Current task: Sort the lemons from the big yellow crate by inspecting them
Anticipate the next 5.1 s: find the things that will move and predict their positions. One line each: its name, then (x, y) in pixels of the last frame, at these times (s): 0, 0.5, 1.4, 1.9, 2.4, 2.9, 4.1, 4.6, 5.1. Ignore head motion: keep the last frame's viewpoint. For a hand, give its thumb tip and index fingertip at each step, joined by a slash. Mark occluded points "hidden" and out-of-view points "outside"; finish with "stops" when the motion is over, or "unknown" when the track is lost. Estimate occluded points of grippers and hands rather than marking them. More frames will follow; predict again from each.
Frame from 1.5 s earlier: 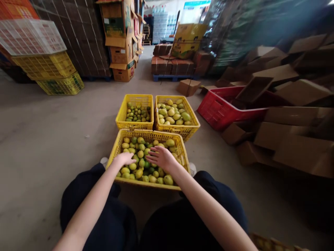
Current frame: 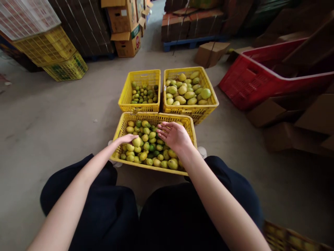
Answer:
large elongated yellow lemon: (137, 142) (171, 133) (180, 129) (168, 124) (163, 118) (161, 118) (161, 119) (161, 120) (168, 123)
small yellow-green lemon: hidden hidden hidden (133, 114) (141, 114) (133, 113) (129, 121) (132, 117) (137, 114)
left hand: (142, 135)/(140, 140) (140, 129)/(139, 133) (148, 151)/(146, 145) (130, 109)/(138, 109) (135, 110)/(144, 111) (129, 110)/(139, 109) (129, 112)/(130, 112) (128, 109)/(132, 107) (130, 111)/(143, 109)
right hand: (166, 125)/(164, 123) (170, 123)/(167, 122) (181, 119)/(179, 119) (171, 123)/(172, 117) (170, 109)/(157, 115) (169, 107)/(154, 118) (167, 110)/(155, 119) (163, 114)/(160, 115) (173, 110)/(160, 118)

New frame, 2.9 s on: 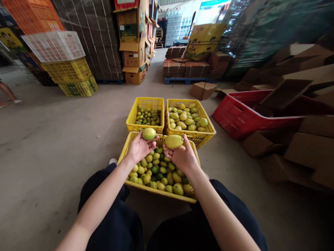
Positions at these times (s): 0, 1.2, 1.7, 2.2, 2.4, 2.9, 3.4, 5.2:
large elongated yellow lemon: (174, 142) (173, 142) (173, 143) (179, 146) (180, 146) (191, 150) (166, 168) hidden
small yellow-green lemon: (149, 134) (145, 141) (146, 137) (149, 135) (149, 137) (158, 173) hidden hidden
left hand: (144, 131)/(154, 131) (146, 133)/(147, 134) (143, 130)/(148, 129) (143, 132)/(155, 131) (146, 131)/(156, 132) (162, 167)/(163, 168) (140, 139)/(141, 140) (148, 159)/(144, 160)
right hand: (181, 133)/(168, 141) (178, 135)/(167, 142) (175, 138)/(172, 138) (183, 135)/(172, 142) (184, 136)/(175, 140) (191, 137)/(185, 142) (165, 159)/(163, 162) (174, 150)/(171, 148)

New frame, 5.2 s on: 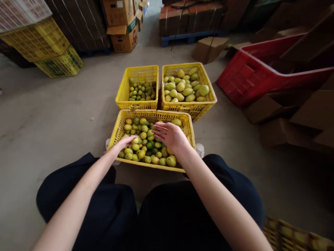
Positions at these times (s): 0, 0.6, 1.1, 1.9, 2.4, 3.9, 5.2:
plump yellow-green lemon: (135, 140) (168, 135) (183, 131) (180, 139) hidden (171, 133) (173, 132)
bright yellow lemon: hidden hidden hidden (152, 131) (137, 129) hidden (138, 134)
right hand: (162, 124)/(158, 123) (164, 125)/(163, 126) (185, 119)/(180, 118) (183, 126)/(182, 129) unknown

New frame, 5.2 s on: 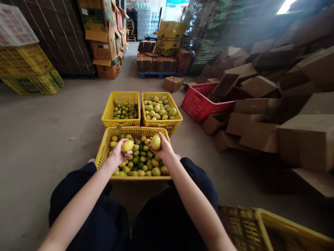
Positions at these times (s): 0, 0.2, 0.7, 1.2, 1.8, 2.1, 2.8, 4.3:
plump yellow-green lemon: (156, 142) (152, 140) (156, 137) stops
bright yellow lemon: (127, 146) (132, 143) (125, 141) (125, 142) (126, 140) (129, 138) (126, 140) hidden
left hand: (128, 140)/(132, 141) (132, 138)/(135, 139) (125, 133)/(126, 132) (126, 135)/(129, 127) (125, 133)/(128, 128) (124, 135)/(129, 130) (123, 133)/(129, 127) (123, 135)/(125, 135)
right hand: (158, 133)/(154, 135) (152, 133)/(149, 133) (157, 126)/(154, 127) (157, 127)/(155, 128) (157, 125)/(156, 126) (160, 122)/(157, 126) (155, 128)/(154, 127) (158, 131)/(158, 130)

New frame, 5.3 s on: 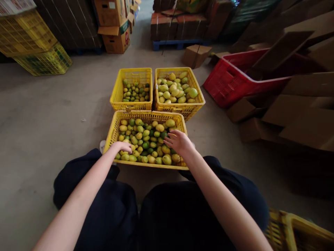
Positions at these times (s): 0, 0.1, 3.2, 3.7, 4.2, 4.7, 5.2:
large blemished yellow lemon: hidden hidden (194, 137) (173, 129) (162, 126) (163, 124) (163, 122)
small pale yellow lemon: hidden hidden hidden (141, 120) (137, 116) (148, 122) (143, 114)
left hand: (129, 153)/(132, 149) (131, 151)/(132, 147) (159, 144)/(155, 147) (139, 113)/(147, 117) (135, 112)/(136, 108) (146, 113)/(151, 122) (141, 105)/(147, 108)
right hand: (169, 132)/(172, 132) (170, 132)/(172, 131) (199, 125)/(190, 129) (174, 116)/(168, 120) (164, 110)/(159, 116) unknown

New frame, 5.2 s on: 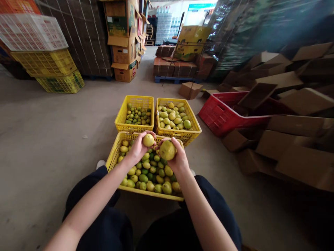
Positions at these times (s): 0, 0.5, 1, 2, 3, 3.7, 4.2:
large blemished yellow lemon: (167, 150) (164, 149) (169, 151) (168, 146) stops
right hand: (170, 137)/(164, 141) (170, 139)/(164, 139) (173, 140)/(170, 140) (169, 138)/(164, 139) (162, 142)/(164, 137) (167, 139)/(163, 137) (170, 137)/(160, 138)

